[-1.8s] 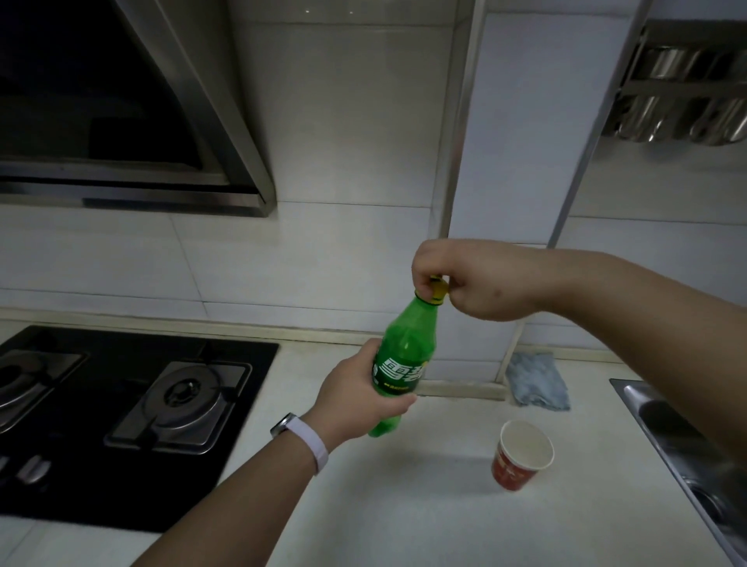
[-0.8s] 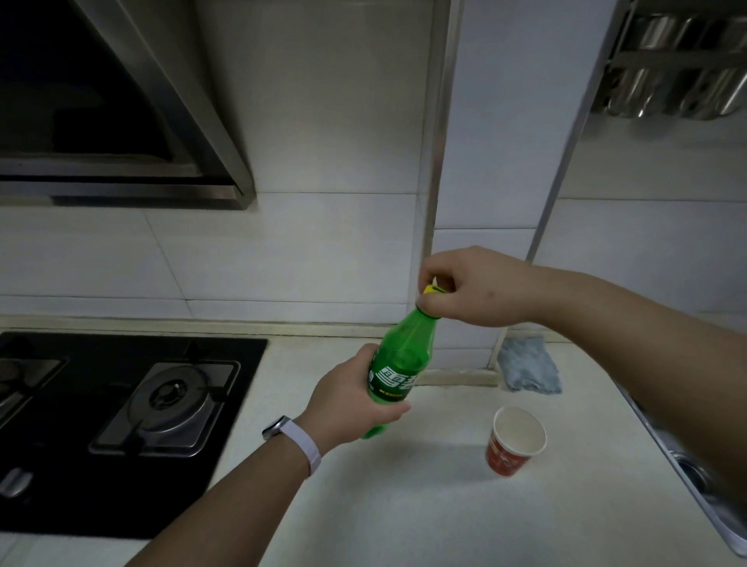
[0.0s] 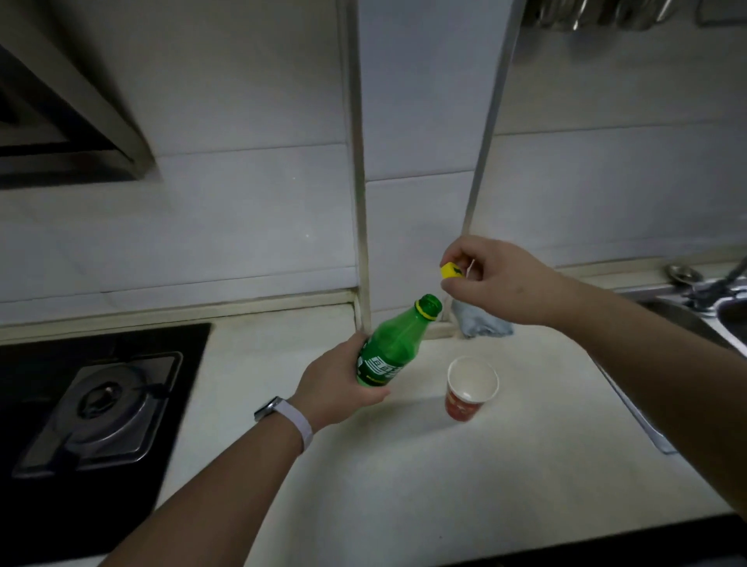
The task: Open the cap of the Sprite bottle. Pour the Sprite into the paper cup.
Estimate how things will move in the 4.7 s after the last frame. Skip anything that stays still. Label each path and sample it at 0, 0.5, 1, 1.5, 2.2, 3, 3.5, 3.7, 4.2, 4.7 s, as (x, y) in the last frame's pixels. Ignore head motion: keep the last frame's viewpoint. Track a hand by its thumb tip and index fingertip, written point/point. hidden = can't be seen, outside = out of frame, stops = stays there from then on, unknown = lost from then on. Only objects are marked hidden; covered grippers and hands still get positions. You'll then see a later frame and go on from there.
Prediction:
green Sprite bottle: (385, 354) (417, 372) (413, 387) (408, 395) (410, 395) (407, 388) (402, 383) (401, 381) (409, 362) (407, 358)
yellow bottle cap: (451, 271) (519, 318) (525, 332) (518, 338) (515, 341) (517, 346) (517, 345) (517, 346) (514, 341) (495, 315)
left hand: (395, 388)/(383, 343) (422, 401)/(411, 365) (412, 411)/(408, 381) (400, 417)/(399, 389) (398, 417)/(398, 386) (394, 406)/(394, 379) (391, 402)/(391, 372) (391, 401)/(390, 371) (409, 393)/(403, 353) (420, 390)/(406, 348)
right hand: (444, 282)/(443, 272) (512, 327)/(515, 319) (518, 340)/(520, 330) (511, 345)/(511, 334) (507, 349)/(509, 337) (509, 353)/(511, 344) (509, 353)/(511, 342) (509, 354)/(511, 342) (506, 349)/(509, 335) (490, 320)/(490, 312)

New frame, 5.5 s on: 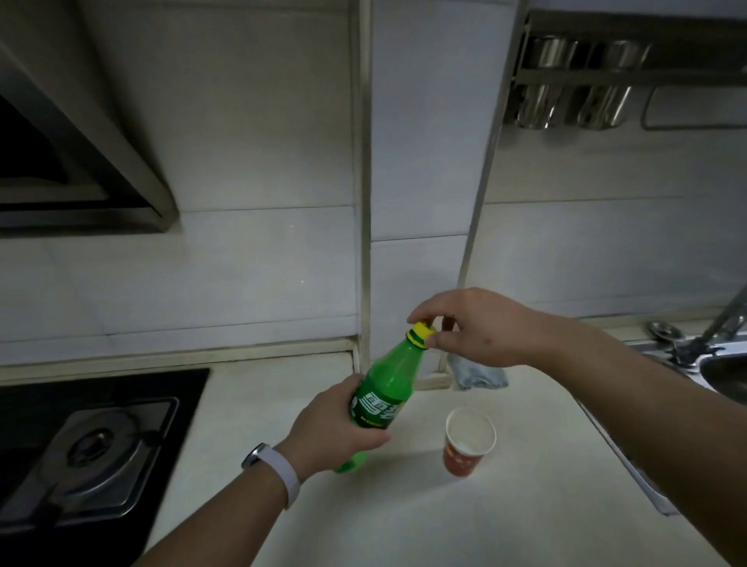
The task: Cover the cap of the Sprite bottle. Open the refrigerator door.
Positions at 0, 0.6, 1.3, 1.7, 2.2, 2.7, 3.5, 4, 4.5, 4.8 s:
green Sprite bottle: (378, 401) (368, 395) (425, 399) (450, 407) (462, 411) (460, 409) (451, 403) (287, 483) outside hidden
yellow bottle cap: (423, 331) (406, 322) (478, 320) (490, 323) (512, 331) (518, 343) (452, 319) (225, 375) hidden hidden
left hand: (393, 437)/(380, 390) (390, 434)/(371, 385) (448, 441)/(421, 391) (482, 446)/(446, 396) (497, 452)/(450, 398) (485, 436)/(442, 387) (485, 428)/(445, 397) (342, 499)/(297, 474) outside unknown
right hand: (421, 336)/(406, 324) (414, 315)/(432, 334) (479, 331)/(457, 314) (487, 318)/(480, 322) (515, 339)/(500, 333) (511, 334)/(524, 350) (529, 339)/(496, 309) (426, 436)/(381, 390) outside outside

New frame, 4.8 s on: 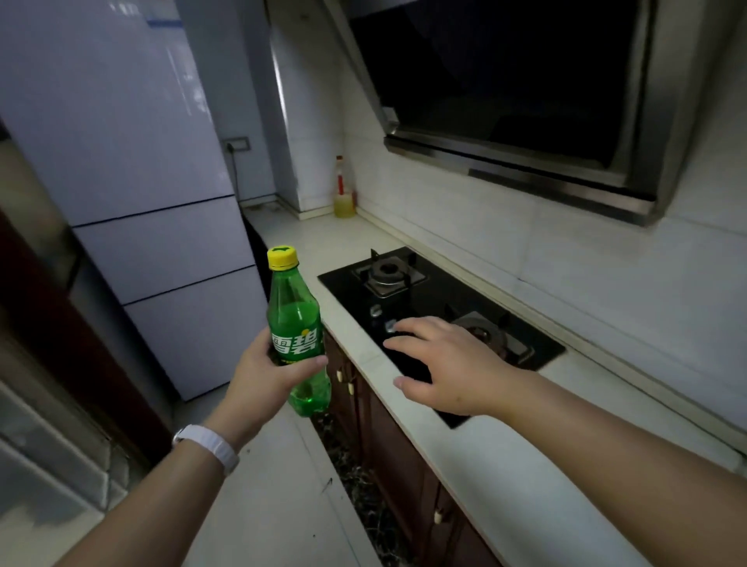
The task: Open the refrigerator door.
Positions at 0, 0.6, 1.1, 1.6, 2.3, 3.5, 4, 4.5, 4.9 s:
green Sprite bottle: (296, 333) (163, 306) (180, 256) (161, 234) (63, 215) (42, 194) (37, 192) (24, 189) (22, 193)
yellow bottle cap: (282, 257) (138, 241) (157, 207) (130, 191) (35, 177) (9, 167) (5, 165) outside outside
white upper refrigerator door: (123, 105) (123, 105) (123, 105) (123, 105) (123, 105) (88, 107) (83, 105) (79, 108) (74, 111)
left hand: (325, 361)/(310, 329) (191, 325)/(173, 304) (207, 270)/(187, 258) (187, 246)/(168, 232) (88, 226)/(68, 215) (67, 202)/(47, 193) (61, 199)/(41, 190) (52, 194)/(27, 188) (52, 198)/(24, 190)
right hand: (394, 376)/(381, 334) (248, 321)/(239, 296) (243, 263)/(232, 248) (226, 237)/(216, 227) (126, 219)/(119, 211) (57, 182)/(41, 178) (44, 177)/(32, 172) (48, 180)/(37, 174) (44, 182)/(31, 177)

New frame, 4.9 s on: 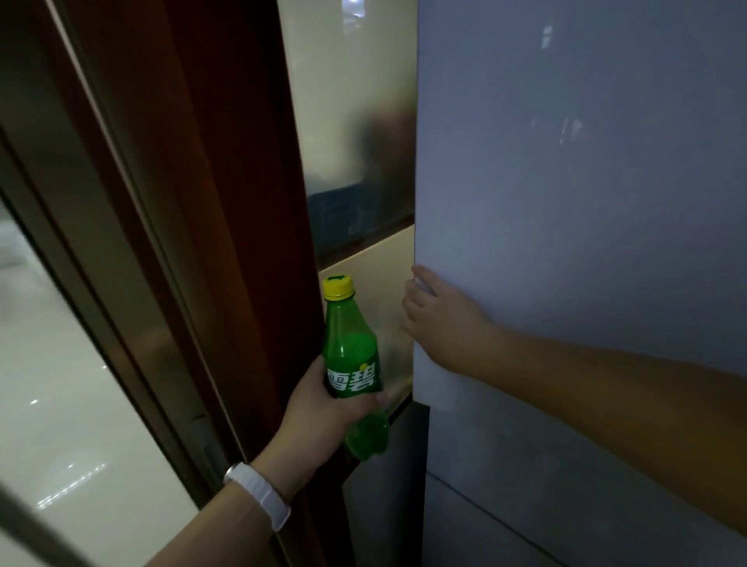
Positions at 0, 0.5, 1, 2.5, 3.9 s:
green Sprite bottle: (353, 369) (323, 406) (255, 527) hidden hidden
yellow bottle cap: (338, 286) (312, 308) (267, 396) hidden hidden
white upper refrigerator door: (584, 210) (647, 247) outside hidden hidden
left hand: (386, 404)/(363, 359) (356, 456)/(336, 403) outside/(273, 524) unknown
right hand: (425, 323)/(417, 303) (399, 369)/(404, 362) (395, 486)/(394, 465) unknown

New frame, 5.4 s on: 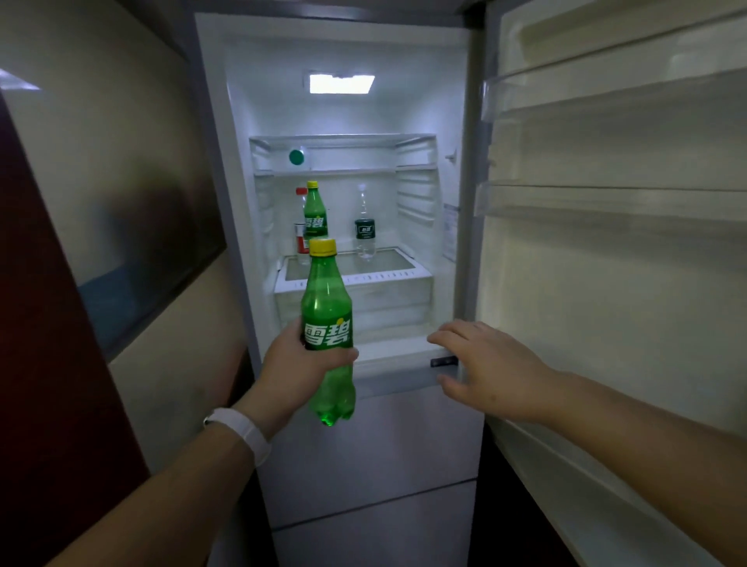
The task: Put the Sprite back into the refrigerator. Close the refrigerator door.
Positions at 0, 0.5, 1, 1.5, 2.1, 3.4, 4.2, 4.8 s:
green Sprite bottle: (328, 332) (339, 266) (350, 223) (342, 225) (349, 220) stops
yellow bottle cap: (322, 247) (343, 201) (353, 172) (339, 184) (347, 183) stops
left hand: (359, 358)/(337, 331) (361, 284)/(345, 265) (366, 240)/(353, 225) (358, 235)/(344, 227) (362, 230)/(347, 225) (367, 289)/(358, 272) (362, 395)/(352, 349) (458, 496)/(439, 421)
right hand: (438, 378)/(426, 335) (402, 305)/(398, 276) (387, 279)/(382, 256) (377, 267)/(376, 251) (380, 267)/(380, 254) (390, 293)/(387, 272) (391, 387)/(385, 349) (566, 460)/(553, 405)

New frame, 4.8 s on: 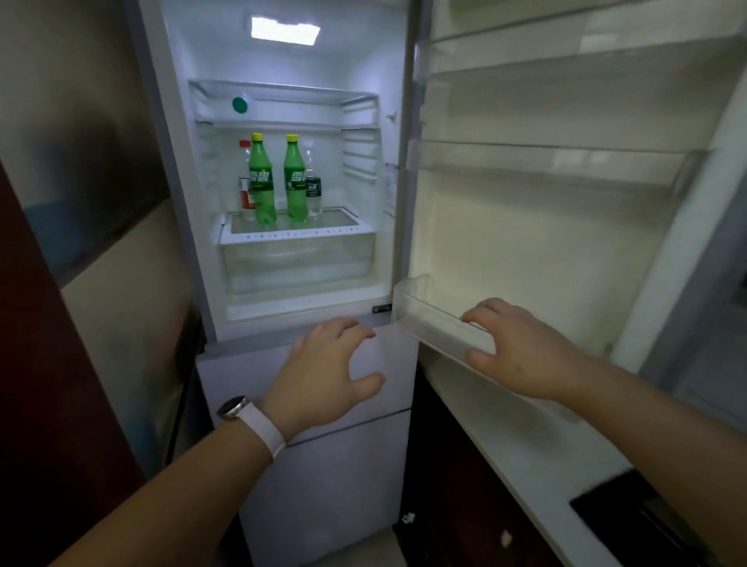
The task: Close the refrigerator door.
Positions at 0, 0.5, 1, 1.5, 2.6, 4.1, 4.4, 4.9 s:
white upper refrigerator door: (566, 199) (566, 199) (586, 200) (580, 203) (421, 218) (320, 174) (310, 184) (313, 185)
left hand: (384, 374)/(373, 331) (613, 369)/(578, 325) (676, 371)/(637, 337) (679, 374)/(640, 336) (485, 444)/(473, 366) (262, 328)/(247, 272) (267, 310)/(256, 255) (258, 295)/(249, 245)
right hand: (462, 345)/(458, 312) (696, 360)/(683, 316) (732, 356)/(727, 304) (721, 377)/(724, 313) (501, 488)/(476, 398) (353, 350)/(335, 327) (352, 330)/(338, 312) (332, 313)/(320, 294)

